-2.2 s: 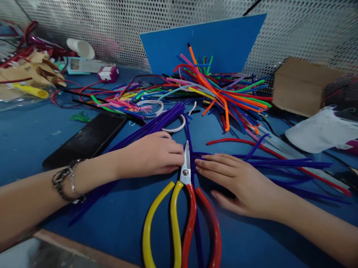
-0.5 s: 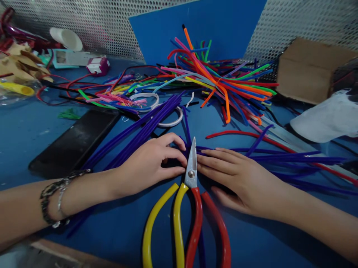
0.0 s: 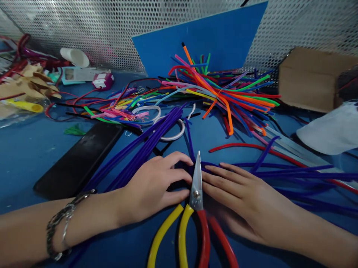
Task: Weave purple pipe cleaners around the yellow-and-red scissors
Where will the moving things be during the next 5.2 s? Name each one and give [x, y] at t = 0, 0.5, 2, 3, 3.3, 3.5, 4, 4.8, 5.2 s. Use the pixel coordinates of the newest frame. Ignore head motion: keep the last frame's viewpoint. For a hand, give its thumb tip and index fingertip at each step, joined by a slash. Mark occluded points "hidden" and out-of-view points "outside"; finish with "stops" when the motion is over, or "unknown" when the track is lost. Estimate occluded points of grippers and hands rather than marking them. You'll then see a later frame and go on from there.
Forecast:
left hand: [187, 187]/[192, 187] [189, 187]/[192, 187] [185, 185]/[176, 189] [182, 182]/[182, 176] [177, 191]/[174, 185] [178, 181]/[170, 182] [180, 184]/[171, 186] [191, 169]/[177, 170] [184, 168]/[174, 173]
right hand: [221, 203]/[194, 187] [216, 207]/[194, 189] [217, 208]/[194, 192] [216, 216]/[191, 193] [216, 215]/[190, 194] stops

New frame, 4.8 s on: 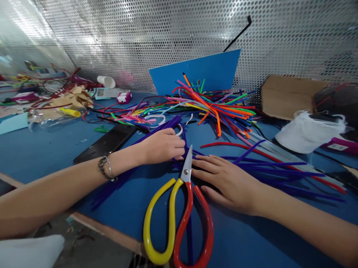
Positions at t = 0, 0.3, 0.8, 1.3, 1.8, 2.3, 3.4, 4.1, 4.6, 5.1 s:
yellow-and-red scissors: [183, 194] [183, 194] [183, 194] [183, 194] [183, 194] [183, 194] [183, 194] [181, 190] [175, 192] [174, 189]
left hand: [184, 155]/[173, 156] [179, 156]/[171, 159] outside/[195, 213] unknown

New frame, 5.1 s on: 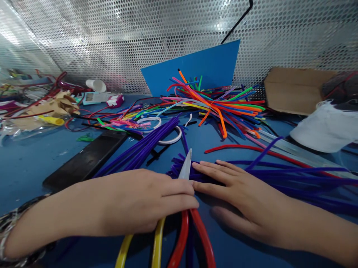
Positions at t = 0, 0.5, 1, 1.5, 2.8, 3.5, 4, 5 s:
yellow-and-red scissors: [176, 214] [170, 197] [172, 196] [178, 197] [178, 200] stops
bunch of purple pipe cleaners: [263, 177] [263, 177] [263, 177] [263, 177] [259, 171] [262, 173] [250, 177] [249, 187]
left hand: [161, 204]/[195, 206] [157, 181]/[191, 184] [163, 187]/[185, 167] [171, 191]/[181, 166] [179, 191]/[183, 172] [182, 192]/[186, 174] [181, 191]/[186, 173] [180, 187]/[196, 182]
right hand: [210, 211]/[187, 187] [211, 210]/[186, 188] [211, 209]/[187, 187] [211, 210]/[187, 188] [213, 189]/[193, 182] [219, 189]/[194, 187] [222, 167]/[209, 166] [206, 155]/[208, 160]

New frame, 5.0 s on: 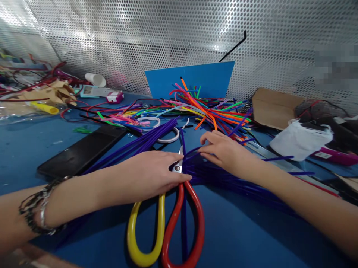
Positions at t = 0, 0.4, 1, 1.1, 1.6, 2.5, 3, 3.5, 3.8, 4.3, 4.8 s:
bunch of purple pipe cleaners: [235, 182] [231, 181] [227, 179] [226, 179] [225, 181] [227, 181] [227, 181] [236, 188] [244, 192] [251, 191] [254, 192]
left hand: [177, 180]/[191, 177] [179, 181]/[191, 179] [172, 177]/[190, 180] [171, 176]/[190, 179] [169, 174]/[189, 178] [175, 179]/[187, 175] [179, 179]/[190, 176] [178, 177]/[191, 173] [183, 182]/[196, 178] [191, 175]/[191, 166] [195, 184]/[184, 174]
right hand: [201, 154]/[201, 160] [208, 161]/[199, 165] [208, 159]/[196, 160] [209, 159]/[197, 164] [207, 165]/[205, 170] [211, 175]/[202, 179] [231, 173]/[213, 183] [245, 184]/[229, 190] [237, 186]/[224, 188] [227, 186]/[216, 184] [236, 192]/[219, 189]

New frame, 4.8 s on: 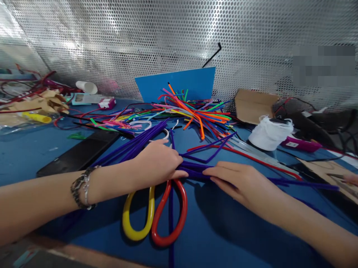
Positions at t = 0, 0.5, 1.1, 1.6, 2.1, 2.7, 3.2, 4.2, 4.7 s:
bunch of purple pipe cleaners: [229, 177] [232, 178] [226, 175] [228, 177] [233, 177] [228, 177] [227, 176] [216, 166] [213, 165]
left hand: [182, 175]/[173, 168] [181, 171]/[171, 165] [178, 165]/[170, 166] [177, 169]/[171, 161] unknown
right hand: [213, 177]/[200, 177] [213, 184]/[202, 184] [212, 174]/[198, 173] [213, 183]/[202, 186] [223, 187]/[204, 188] [225, 182]/[214, 182] [224, 168]/[214, 169] [197, 150]/[188, 153] [194, 158]/[189, 166]

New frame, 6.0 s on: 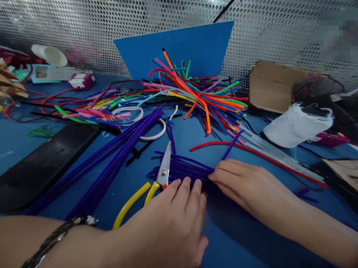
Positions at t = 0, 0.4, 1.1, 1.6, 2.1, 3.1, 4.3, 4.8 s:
bunch of purple pipe cleaners: [224, 183] [226, 187] [232, 190] [232, 189] [232, 188] [236, 188] [246, 193] [244, 193]
left hand: [207, 231]/[205, 197] [206, 233]/[205, 198] [200, 226]/[195, 187] [200, 230]/[185, 179] [200, 228]/[185, 181] [207, 236]/[185, 176] [170, 178]/[174, 159] [171, 181]/[173, 163]
right hand: [218, 181]/[211, 185] [222, 186]/[214, 190] [221, 183]/[215, 187] [222, 179]/[218, 186] [221, 187]/[209, 187] [235, 190]/[217, 192] [184, 186]/[179, 161] [181, 180]/[176, 167]

